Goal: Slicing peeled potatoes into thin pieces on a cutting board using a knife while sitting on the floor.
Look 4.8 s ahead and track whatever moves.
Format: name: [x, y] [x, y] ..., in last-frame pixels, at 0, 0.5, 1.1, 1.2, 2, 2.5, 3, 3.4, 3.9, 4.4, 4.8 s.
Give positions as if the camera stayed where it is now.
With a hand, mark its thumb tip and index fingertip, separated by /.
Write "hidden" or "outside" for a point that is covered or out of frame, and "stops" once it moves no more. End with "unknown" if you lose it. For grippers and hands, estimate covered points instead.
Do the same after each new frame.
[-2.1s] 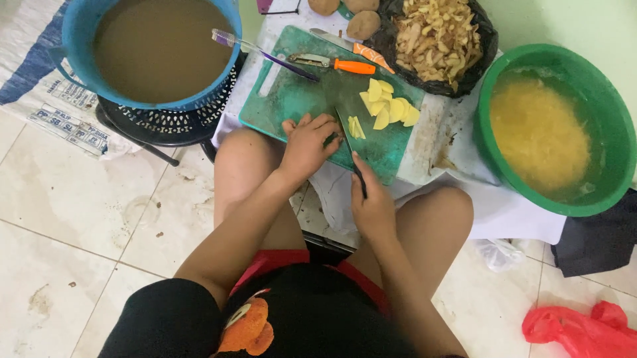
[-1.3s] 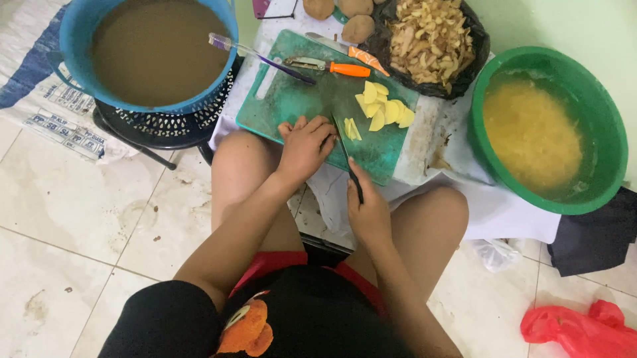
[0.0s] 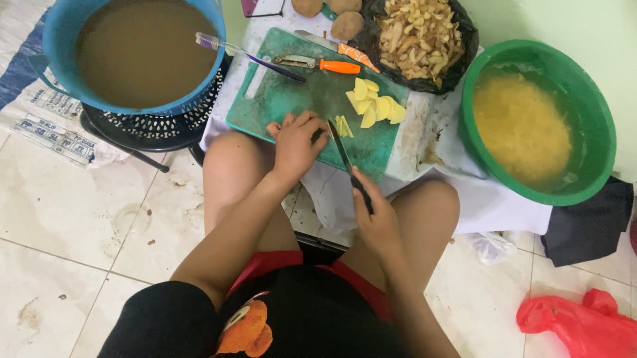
black-handled kitchen knife: [349, 167] [379, 168] [459, 130] [519, 121] [549, 141] [395, 153] [353, 162] [352, 161] [348, 156] [348, 157] [346, 152]
potato slice cut into strips: [342, 126] [342, 128] [443, 71] [522, 60] hidden hidden hidden hidden hidden hidden hidden
left hand: [328, 133]/[329, 130] [332, 130]/[335, 128] [327, 127]/[326, 117] [324, 130]/[321, 119] [364, 87]/[358, 89] [337, 121]/[339, 115] [328, 136]/[329, 120] [332, 137]/[331, 134] stops
right hand: [356, 190]/[353, 166] [396, 179]/[389, 165] [481, 150]/[474, 133] [534, 147]/[531, 130] [543, 170]/[557, 152] [400, 177]/[401, 165] [362, 185]/[360, 167] [358, 178]/[357, 155] [352, 183]/[350, 156] [355, 183]/[352, 157] [351, 178]/[350, 151]

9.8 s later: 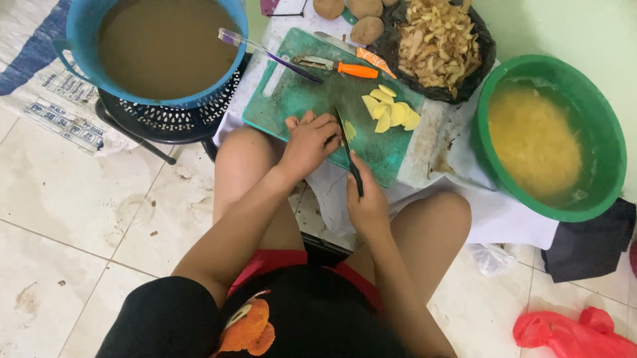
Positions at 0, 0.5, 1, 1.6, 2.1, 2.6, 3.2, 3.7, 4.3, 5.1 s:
black-handled kitchen knife: [349, 154] [355, 163] [349, 154] [383, 159] [385, 166] [510, 139] [529, 169] [530, 150] [393, 163] [370, 166]
potato slice cut into strips: [348, 131] [349, 132] [350, 132] [349, 133] [349, 131] [507, 75] hidden hidden hidden hidden
left hand: [345, 132]/[331, 139] [340, 136]/[340, 134] [337, 137]/[338, 135] [341, 135]/[341, 135] [339, 137]/[347, 132] [336, 136]/[335, 122] [377, 121]/[380, 111] [358, 105]/[362, 100] [334, 128]/[350, 127] [345, 141]/[346, 138]
right hand: [353, 176]/[352, 152] [360, 187]/[360, 163] [352, 177]/[351, 153] [395, 178]/[392, 160] [404, 175]/[394, 163] [525, 162]/[523, 148] [532, 191]/[540, 174] [524, 176]/[537, 159] [399, 183]/[400, 167] [377, 187]/[377, 172]

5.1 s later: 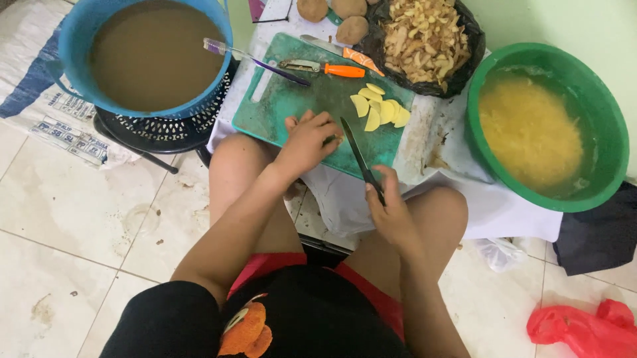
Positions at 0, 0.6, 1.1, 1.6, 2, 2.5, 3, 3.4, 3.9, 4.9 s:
black-handled kitchen knife: [362, 165] [351, 152] [354, 164] [354, 167] [351, 160] [354, 167] [347, 155] [353, 166] [348, 162] [357, 167]
right hand: [371, 186]/[370, 171] [357, 175]/[354, 152] [359, 187]/[356, 162] [359, 191]/[356, 167] [355, 182]/[352, 160] [359, 190]/[356, 165] [351, 178]/[350, 156] [358, 187]/[354, 165] [352, 186]/[350, 161] [361, 190]/[359, 168]

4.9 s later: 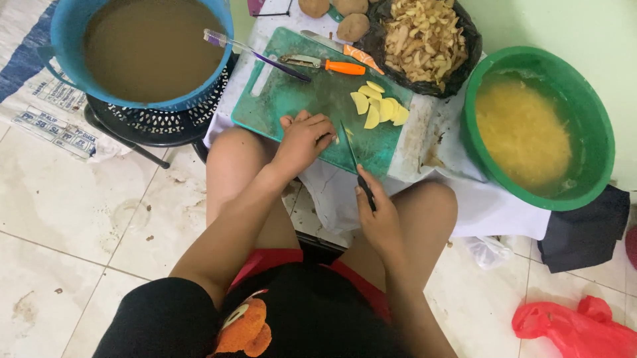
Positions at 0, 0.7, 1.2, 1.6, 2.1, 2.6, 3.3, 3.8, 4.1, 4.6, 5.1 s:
black-handled kitchen knife: [356, 165] [352, 162] [359, 170] [358, 173] [354, 170] [348, 163] [370, 173] [367, 174] [360, 172] [375, 172] [516, 127]
potato slice cut into strips: [344, 134] [344, 132] [340, 132] [343, 133] [344, 133] [345, 137] [346, 139] [346, 137] [346, 136] [361, 130] hidden
right hand: [361, 187]/[359, 165] [360, 183]/[356, 162] [369, 193]/[364, 173] [366, 198]/[361, 176] [360, 191]/[356, 168] [353, 185]/[351, 164] [379, 198]/[377, 172] [378, 192]/[375, 173] [370, 190]/[367, 171] [390, 186]/[383, 169] [520, 143]/[527, 135]

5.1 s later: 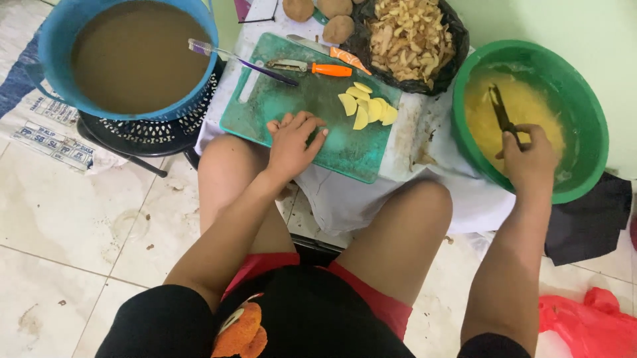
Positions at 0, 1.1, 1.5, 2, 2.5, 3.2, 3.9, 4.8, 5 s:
black-handled kitchen knife: [505, 123] [473, 136] [372, 157] [346, 179] [343, 167] [342, 162] [342, 164] [340, 165] [336, 163]
left hand: [324, 132]/[323, 126] [351, 115]/[347, 116] [326, 127]/[325, 134] [317, 139]/[317, 127] [321, 146]/[325, 144] [323, 140]/[321, 143] [324, 135]/[312, 145] [323, 137]/[320, 144] [322, 138]/[320, 145]
right hand: [509, 139]/[516, 130] [467, 151]/[481, 141] [386, 179]/[388, 156] [352, 201]/[350, 174] [349, 191]/[347, 167] [346, 189]/[345, 164] [348, 187]/[345, 164] [345, 189]/[343, 164] [343, 187]/[340, 163]

